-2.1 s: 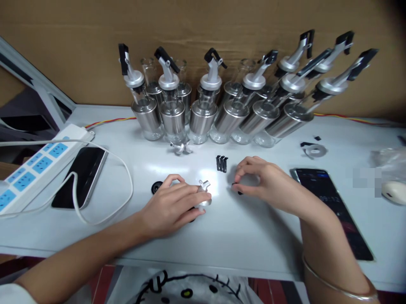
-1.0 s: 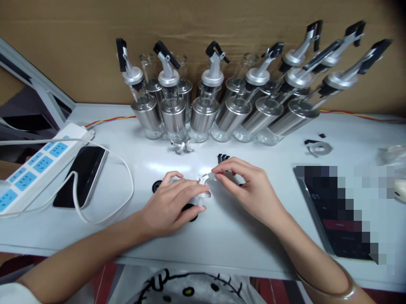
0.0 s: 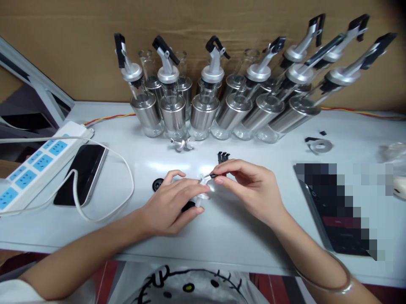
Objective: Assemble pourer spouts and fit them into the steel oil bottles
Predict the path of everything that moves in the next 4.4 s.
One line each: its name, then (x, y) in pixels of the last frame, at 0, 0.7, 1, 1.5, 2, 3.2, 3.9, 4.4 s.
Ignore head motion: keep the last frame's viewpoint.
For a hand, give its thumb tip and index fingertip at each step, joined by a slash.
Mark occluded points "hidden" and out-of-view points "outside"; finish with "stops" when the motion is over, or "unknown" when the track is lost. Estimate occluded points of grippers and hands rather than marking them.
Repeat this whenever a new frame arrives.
silver pourer spout body: (204, 190) (205, 191) (207, 194) (206, 191) (219, 177) (227, 181) (214, 174) (209, 179)
small black spout cap: (213, 176) (215, 179) (217, 182) (214, 179) hidden (228, 162) hidden hidden
black ribbed rubber stopper: (188, 207) (188, 207) (188, 207) (188, 207) (191, 211) (202, 182) (203, 185) (202, 186)
left hand: (201, 208)/(209, 192) (202, 209)/(210, 194) (205, 212)/(212, 199) (204, 209)/(212, 194) (193, 215)/(195, 205) (191, 185)/(192, 186) (191, 187)/(192, 191) (192, 189)/(191, 193)
right hand: (213, 177)/(212, 174) (218, 173)/(201, 173) (218, 180)/(205, 181) (211, 181)/(200, 182) (218, 165)/(210, 174) (224, 166)/(218, 177) (222, 165)/(217, 168) (216, 171)/(212, 175)

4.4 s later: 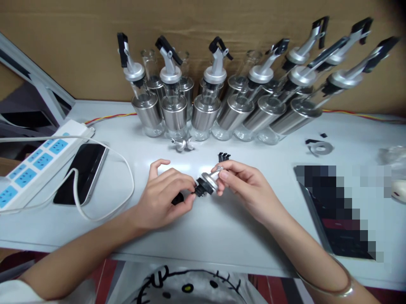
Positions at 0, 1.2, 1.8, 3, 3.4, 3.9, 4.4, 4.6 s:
silver pourer spout body: (211, 180) (203, 179) (201, 179) (202, 180) (204, 181) (203, 183) (200, 178) (199, 181)
left hand: (193, 189)/(192, 193) (194, 195)/(200, 177) (196, 197)/(197, 180) (195, 195)/(199, 182) (198, 195)/(200, 185) (200, 197)/(202, 183) (195, 193)/(197, 180) (194, 196)/(192, 189)
right hand: (218, 171)/(213, 175) (206, 195)/(206, 183) (204, 202)/(203, 183) (208, 199)/(206, 185) (210, 200)/(210, 191) (211, 200)/(209, 186) (207, 196)/(203, 179) (208, 199)/(206, 184)

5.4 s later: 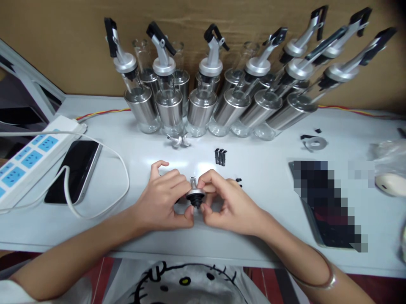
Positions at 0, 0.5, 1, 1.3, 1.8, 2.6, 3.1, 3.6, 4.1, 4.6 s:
small black spout cap: hidden (197, 167) (193, 167) (203, 178) (203, 184) hidden hidden hidden hidden hidden
black ribbed rubber stopper: (196, 199) (197, 197) (190, 196) (193, 207) (187, 206) (182, 201) (184, 202) (185, 201) (181, 199) (181, 202)
black flip lever: (224, 157) (224, 157) (224, 157) (225, 158) (228, 165) (205, 189) (207, 191) (207, 190) (199, 180) (200, 183)
left hand: (190, 203)/(185, 200) (190, 198)/(192, 188) (192, 198)/(200, 189) (190, 205)/(201, 203) (185, 205)/(197, 205) (183, 201)/(204, 183) (184, 198)/(208, 173) (185, 198)/(211, 176) (183, 198)/(198, 173) (182, 202)/(197, 176)
right hand: (203, 210)/(200, 191) (202, 203)/(204, 189) (216, 173)/(216, 171) (229, 153)/(227, 152) (227, 156)/(228, 157) (203, 185)/(204, 181) (203, 185)/(202, 181) (203, 186)/(207, 181) (201, 191)/(196, 175) (203, 194)/(198, 175)

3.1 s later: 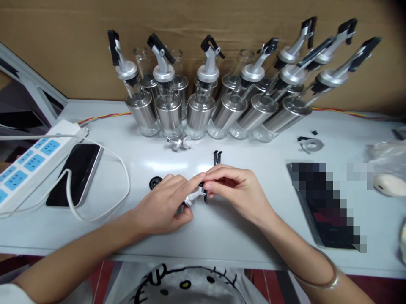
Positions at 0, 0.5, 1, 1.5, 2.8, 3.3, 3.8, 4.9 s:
silver pourer spout body: (193, 196) (193, 196) (190, 192) (189, 195) (191, 205) (206, 184) (212, 175) (234, 177)
black ribbed rubber stopper: (184, 203) (185, 203) (181, 201) (181, 204) (181, 212) (198, 189) (206, 182) (236, 187)
black flip lever: (206, 193) (205, 192) (198, 182) (200, 185) (204, 198) (219, 177) (224, 166) (228, 162)
left hand: (184, 200)/(207, 176) (185, 200)/(210, 178) (183, 200)/(197, 176) (182, 204)/(197, 178) (182, 215)/(203, 187) (187, 199)/(189, 161) (181, 201)/(179, 188) (192, 89)/(190, 67)
right hand: (202, 187)/(201, 183) (202, 188)/(206, 183) (200, 193)/(196, 177) (202, 195)/(198, 177) (200, 212)/(204, 179) (217, 178)/(224, 164) (222, 164)/(229, 158) (238, 155)/(238, 158)

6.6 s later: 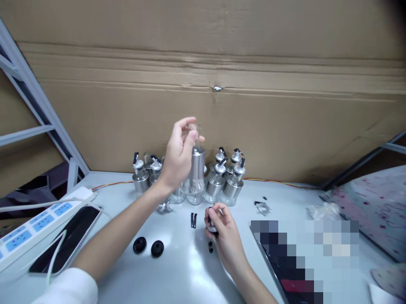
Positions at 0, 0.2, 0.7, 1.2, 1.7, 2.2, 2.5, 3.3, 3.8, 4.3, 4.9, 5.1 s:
silver pourer spout body: (212, 226) (213, 223) (214, 216) (200, 205) (183, 211) (183, 214) (178, 218) (198, 163) (200, 163) (201, 159) stops
black ribbed rubber stopper: (214, 233) (215, 230) (215, 223) (197, 211) (183, 218) hidden hidden hidden hidden hidden hidden hidden
black flip lever: (209, 216) (211, 211) (216, 206) (208, 195) (188, 200) (188, 204) (178, 208) (200, 154) stops
steel and glass oil bottle: (196, 169) (199, 196) (185, 232) (180, 229) (178, 232) (178, 232) (177, 231) (195, 195) (197, 190) (197, 185) (197, 179) (197, 179)
left hand: (194, 131)/(196, 121) (200, 167)/(202, 159) (190, 211)/(192, 194) (189, 230)/(181, 202) (189, 232)/(181, 203) (189, 234)/(184, 207) (189, 234)/(183, 214) (197, 171)/(198, 160) (199, 173)/(199, 162) (201, 175)/(203, 162) (161, 210)/(166, 205) (163, 214)/(162, 208)
right hand: (208, 207)/(214, 213) (211, 209)/(215, 211) (216, 206)/(221, 196) (206, 198)/(214, 191) (187, 204)/(187, 196) (189, 209)/(187, 203) (186, 213)/(180, 211) (195, 215)/(191, 200) (194, 209)/(191, 191) (191, 207)/(190, 188) (194, 212)/(192, 201) (196, 210)/(196, 197)

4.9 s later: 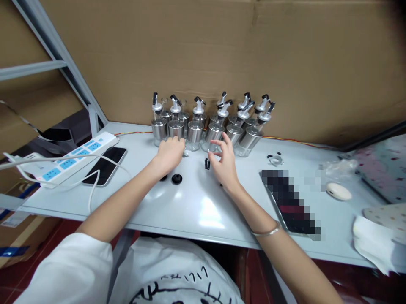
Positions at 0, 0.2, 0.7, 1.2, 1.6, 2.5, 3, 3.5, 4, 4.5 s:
silver pourer spout body: (179, 151) (179, 151) (179, 152) (200, 169) (203, 172) (206, 176) (206, 177) (207, 172) (208, 172) (212, 179)
small black spout cap: (221, 180) (221, 180) (221, 180) (221, 180) (221, 180) (221, 180) (218, 168) (213, 154) (217, 161) (219, 165)
left hand: (178, 151)/(182, 148) (179, 156)/(178, 152) (176, 153)/(180, 150) (199, 175)/(206, 167) (205, 178)/(207, 167) (209, 192)/(206, 181) (209, 190)/(205, 179) (208, 184)/(205, 172) (208, 181)/(208, 171) (211, 193)/(217, 183)
right hand: (210, 152)/(209, 143) (212, 151)/(212, 140) (215, 147)/(217, 136) (203, 171)/(202, 157) (203, 168)/(204, 166) (220, 178)/(226, 179) (212, 184)/(210, 185) (214, 156)/(210, 152) (219, 160)/(217, 160) (221, 166)/(211, 163)

